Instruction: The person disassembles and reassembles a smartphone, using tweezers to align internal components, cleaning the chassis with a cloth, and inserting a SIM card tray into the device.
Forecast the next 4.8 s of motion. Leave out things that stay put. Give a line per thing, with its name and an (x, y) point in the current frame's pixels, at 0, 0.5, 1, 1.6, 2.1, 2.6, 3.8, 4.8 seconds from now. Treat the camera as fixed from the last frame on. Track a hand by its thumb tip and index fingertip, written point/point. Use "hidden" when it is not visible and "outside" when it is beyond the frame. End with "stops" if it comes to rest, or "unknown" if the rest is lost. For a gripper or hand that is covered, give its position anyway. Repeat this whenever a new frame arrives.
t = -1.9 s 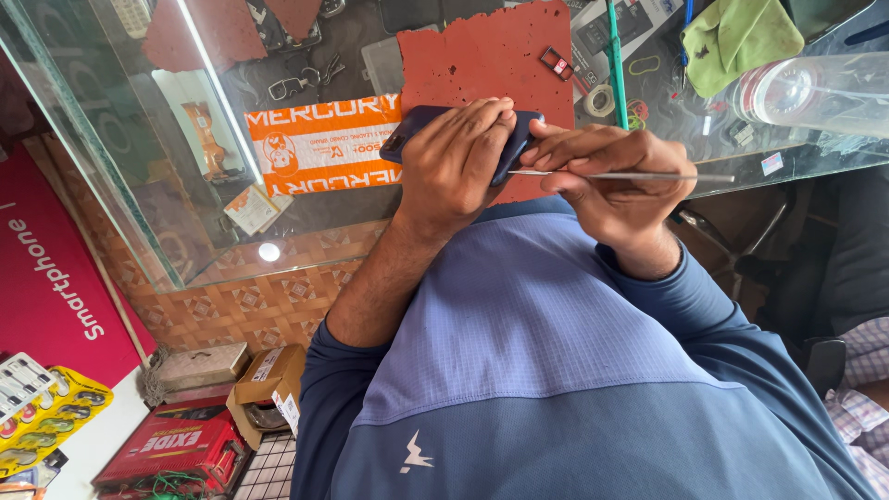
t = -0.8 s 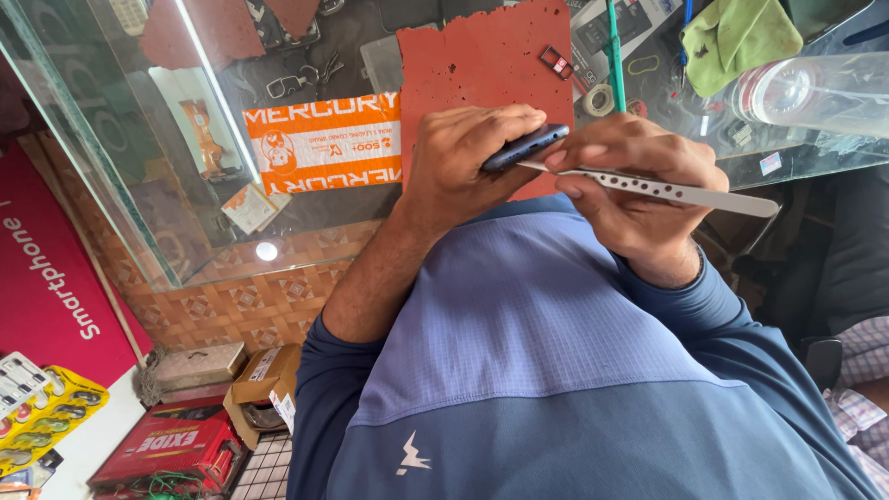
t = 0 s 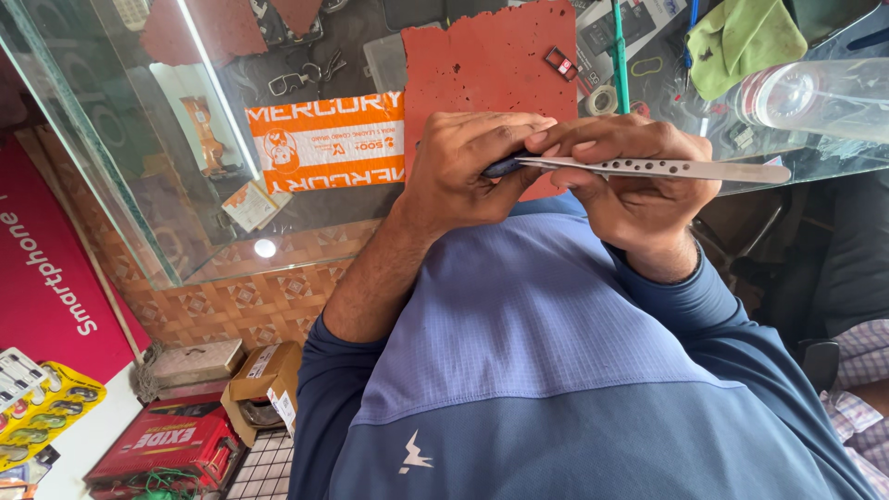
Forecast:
perforated steel tweezers: (650, 168) (654, 184) (655, 152) (650, 173) (611, 211) (628, 197) (619, 194) (655, 192)
right hand: (554, 160)/(583, 144) (558, 165)/(586, 152) (567, 164)/(590, 151) (561, 174)/(583, 156) (536, 188)/(570, 179) (558, 179)/(584, 170) (544, 179)/(575, 165) (559, 173)/(587, 163)

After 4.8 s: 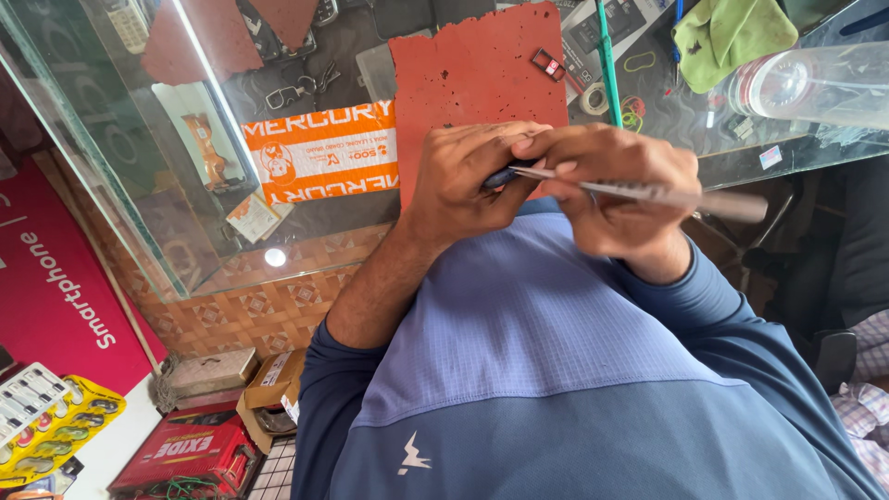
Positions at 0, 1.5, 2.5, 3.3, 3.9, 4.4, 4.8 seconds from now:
dark blue smartphone: (499, 175) (492, 146) (507, 159) (506, 162) (512, 163) stops
perforated steel tweezers: (636, 190) (636, 158) (658, 152) (647, 143) (663, 155) (663, 180) (633, 216)
left hand: (544, 167)/(535, 137) (520, 175)/(480, 104) (545, 167)/(519, 142) (548, 170)/(520, 144) (546, 174)/(515, 150) (551, 172)/(522, 149) (544, 166)/(520, 149)
right hand: (541, 176)/(567, 165) (573, 154)/(597, 135) (588, 151)/(607, 142) (581, 156)/(600, 149) (592, 161)/(605, 146) (576, 162)/(596, 146) (562, 167)/(581, 165)

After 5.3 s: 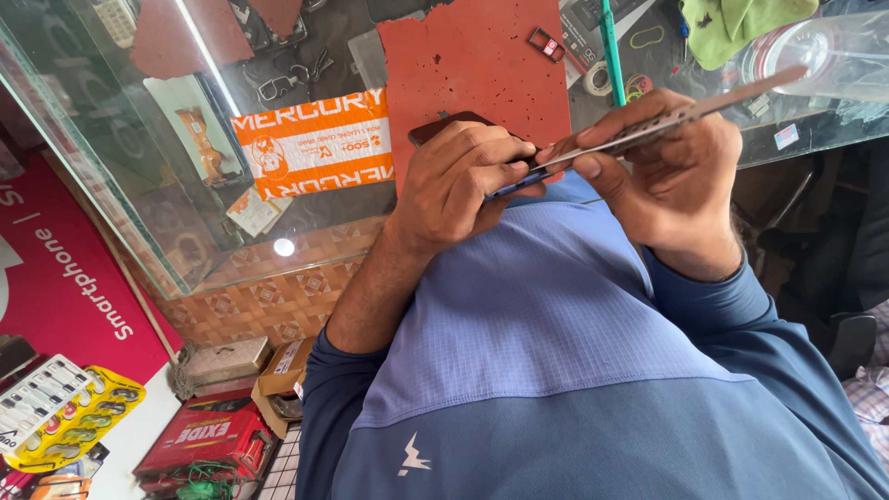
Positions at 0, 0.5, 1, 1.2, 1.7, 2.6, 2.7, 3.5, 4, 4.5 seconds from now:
dark blue smartphone: (508, 181) (508, 180) (494, 176) stops
perforated steel tweezers: (667, 121) (663, 195) (660, 168) (655, 169) (653, 174) (636, 144) (639, 146) (654, 181) (660, 189) (657, 176)
left hand: (549, 190)/(516, 166) (548, 193)/(513, 167) (536, 192)/(498, 161) (533, 190)/(495, 161) (534, 193)/(499, 161) (530, 187)/(494, 157) (530, 188)/(493, 157) (533, 189)/(494, 160) stops
right hand: (580, 155)/(590, 139) (574, 171)/(591, 161) (584, 173)/(602, 155) (573, 175)/(592, 155) (555, 173)/(577, 156) (570, 168)/(590, 149) (571, 166)/(591, 148) (564, 167)/(585, 158) (574, 170)/(591, 162) (564, 171)/(586, 154)

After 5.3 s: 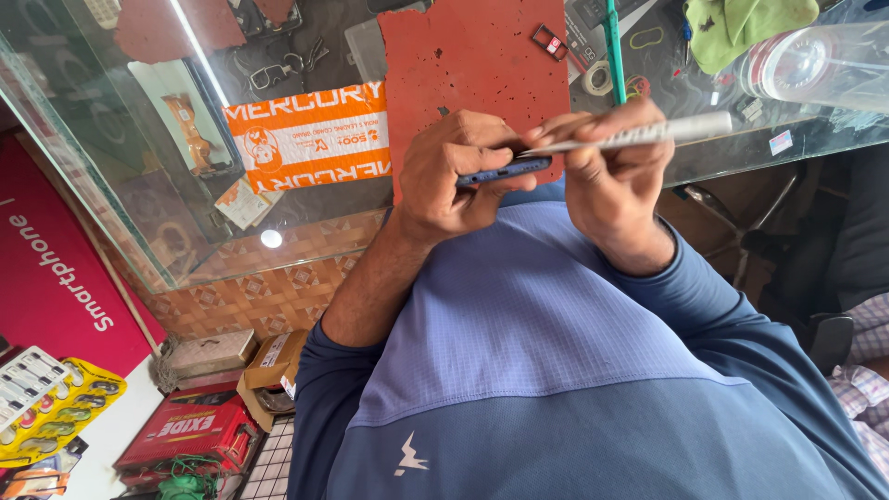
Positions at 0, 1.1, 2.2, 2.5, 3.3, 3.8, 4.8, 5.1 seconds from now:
dark blue smartphone: (500, 169) (500, 165) (483, 166) (482, 161) (490, 163) (479, 155) stops
perforated steel tweezers: (628, 137) (661, 176) (648, 161) (614, 151) (608, 133) (682, 129) (625, 118) (597, 113)
left hand: (539, 181)/(499, 156) (538, 187)/(499, 159) (530, 181)/(493, 152) (525, 171)/(482, 146) (524, 174)/(485, 150) (512, 163)/(467, 147) (525, 164)/(491, 146) (528, 160)/(493, 147)
right hand: (578, 163)/(592, 143) (591, 180)/(623, 156) (566, 163)/(604, 145) (566, 162)/(592, 139) (570, 141)/(585, 127) (621, 119)/(645, 102) (571, 135)/(584, 127) (586, 119)/(582, 122)

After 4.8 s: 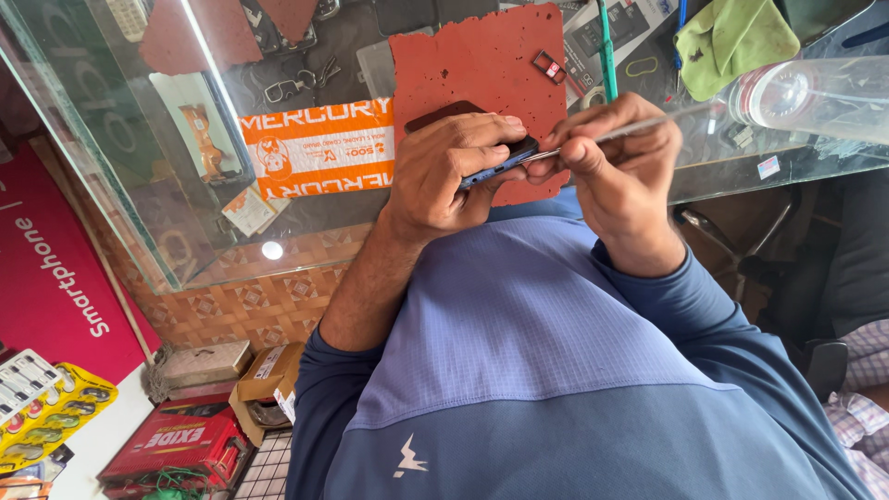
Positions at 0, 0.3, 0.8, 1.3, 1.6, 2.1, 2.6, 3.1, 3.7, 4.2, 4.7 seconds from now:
dark blue smartphone: (493, 158) (495, 160) (470, 151) (494, 153) (495, 153) (493, 152) (498, 155) (502, 155) (501, 155) (492, 152) (462, 156)
perforated steel tweezers: (625, 131) (600, 125) (639, 155) (643, 154) (641, 151) (630, 125) (639, 152) (656, 135) (646, 175) (756, 98) (766, 11)
left hand: (531, 170)/(500, 151) (534, 167)/(502, 152) (489, 141)/(467, 143) (537, 171)/(506, 132) (540, 172)/(506, 140) (536, 170)/(498, 140) (540, 173)/(506, 143) (540, 176)/(504, 142) (542, 175)/(511, 143) (530, 158)/(494, 144) (486, 143)/(470, 140)
right hand: (575, 145)/(587, 138) (589, 131)/(585, 133) (573, 161)/(600, 139) (572, 155)/(592, 133) (570, 153)/(583, 132) (578, 146)/(585, 130) (570, 159)/(583, 137) (591, 148)/(596, 136) (577, 160)/(589, 143) (671, 110)/(675, 101) (737, 2)/outside

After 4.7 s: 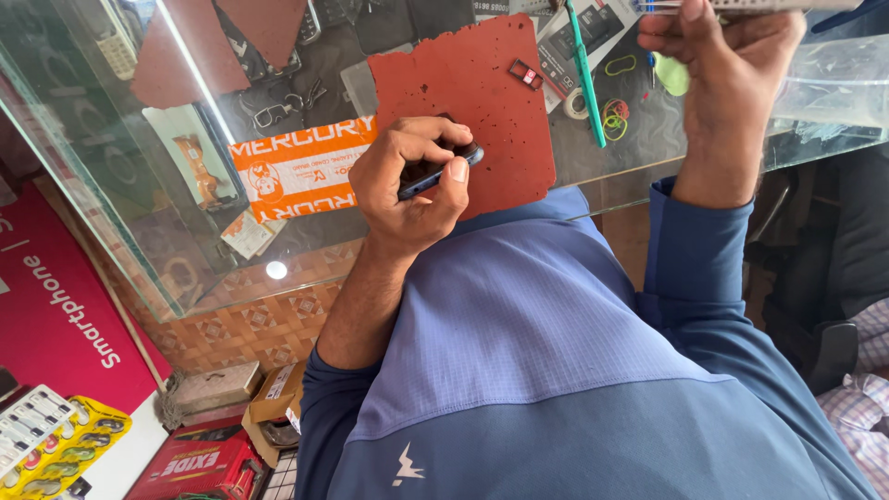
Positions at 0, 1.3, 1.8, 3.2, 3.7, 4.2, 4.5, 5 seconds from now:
dark blue smartphone: (436, 168) (437, 170) (437, 167) (446, 166) (454, 172) (457, 173) stops
perforated steel tweezers: (722, 6) (778, 30) hidden (677, 23) stops
green toothbrush: (583, 67) (583, 67) (583, 67) (560, 163) (610, 70) stops
plain steel tweezers: hidden hidden hidden hidden hidden hidden outside (503, 118)
left hand: (459, 154)/(443, 152) (460, 156)/(441, 154) (455, 150)/(436, 159) (479, 150)/(463, 133) (486, 156)/(469, 138) (487, 158)/(472, 139) (486, 160)/(472, 139) (495, 160)/(477, 137)
right hand: outside outside/(731, 0) (654, 61)/(670, 13) (571, 140)/(592, 157) unknown

